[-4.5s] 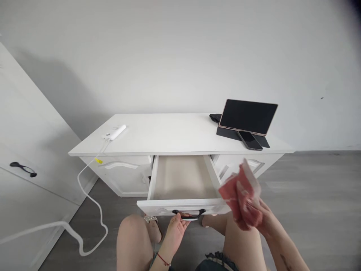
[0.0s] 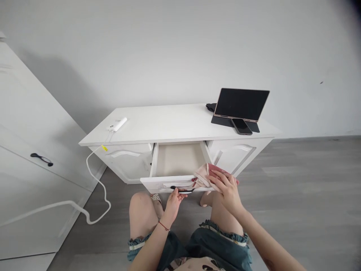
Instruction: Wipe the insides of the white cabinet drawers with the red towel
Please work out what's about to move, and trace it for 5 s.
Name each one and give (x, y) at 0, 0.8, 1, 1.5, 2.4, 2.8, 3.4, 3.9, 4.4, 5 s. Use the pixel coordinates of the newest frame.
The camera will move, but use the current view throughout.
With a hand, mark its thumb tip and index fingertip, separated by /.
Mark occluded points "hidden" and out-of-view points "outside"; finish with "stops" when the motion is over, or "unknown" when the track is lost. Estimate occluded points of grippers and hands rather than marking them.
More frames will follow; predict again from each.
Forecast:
red towel: (211, 176) (164, 183) (185, 182) (213, 186) (164, 192) (176, 182) (223, 180) (224, 181) (219, 180) (213, 180)
white drawer with black handle: (182, 170) (183, 169) (183, 167) (184, 168) (183, 167) (183, 167) (184, 166) (183, 157) (181, 150) (181, 150)
left hand: (177, 188)/(182, 191) (175, 185)/(177, 179) (181, 189)/(184, 188) (176, 189)/(181, 187) (158, 211)/(159, 213) (171, 204)/(173, 205) (179, 186)/(180, 188) (181, 168)/(178, 171) (180, 153)/(178, 155) (180, 152)/(179, 154)
right hand: (219, 186)/(207, 177) (164, 194)/(156, 188) (185, 190)/(178, 186) (210, 192)/(212, 185) (166, 190)/(164, 187) (177, 187)/(173, 179) (226, 183)/(223, 172) (227, 178)/(224, 176) unknown

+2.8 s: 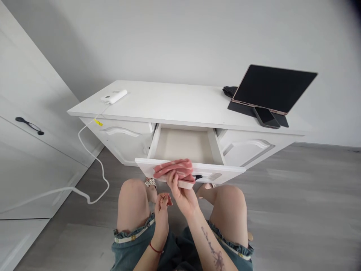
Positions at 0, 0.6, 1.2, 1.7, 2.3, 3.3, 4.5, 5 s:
red towel: (176, 172) (235, 176) (232, 177) (226, 176) (218, 174) (207, 165) hidden (225, 164)
white drawer with black handle: (187, 154) (187, 154) (188, 143) (186, 136) stops
white drawer with black handle: hidden hidden (185, 153) (185, 153) (185, 153) (185, 153) (183, 155) (182, 164)
left hand: (167, 195)/(168, 196) (179, 176)/(180, 179) (184, 156)/(180, 159) (184, 139)/(181, 141) (184, 137)/(183, 140) (168, 161)/(168, 159) (178, 164)/(180, 163) (177, 177)/(180, 176)
right hand: (177, 177)/(173, 167) (239, 181)/(237, 168) (237, 175)/(233, 172) unknown

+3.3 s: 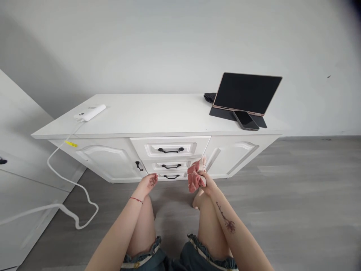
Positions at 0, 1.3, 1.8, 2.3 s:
red towel: (196, 175) hidden (214, 172) (217, 172)
white drawer with black handle: (171, 165) (172, 167) (172, 177) (172, 186)
left hand: (155, 176)/(155, 174) (168, 177)/(169, 176) (168, 193)/(171, 190) (168, 208)/(170, 206)

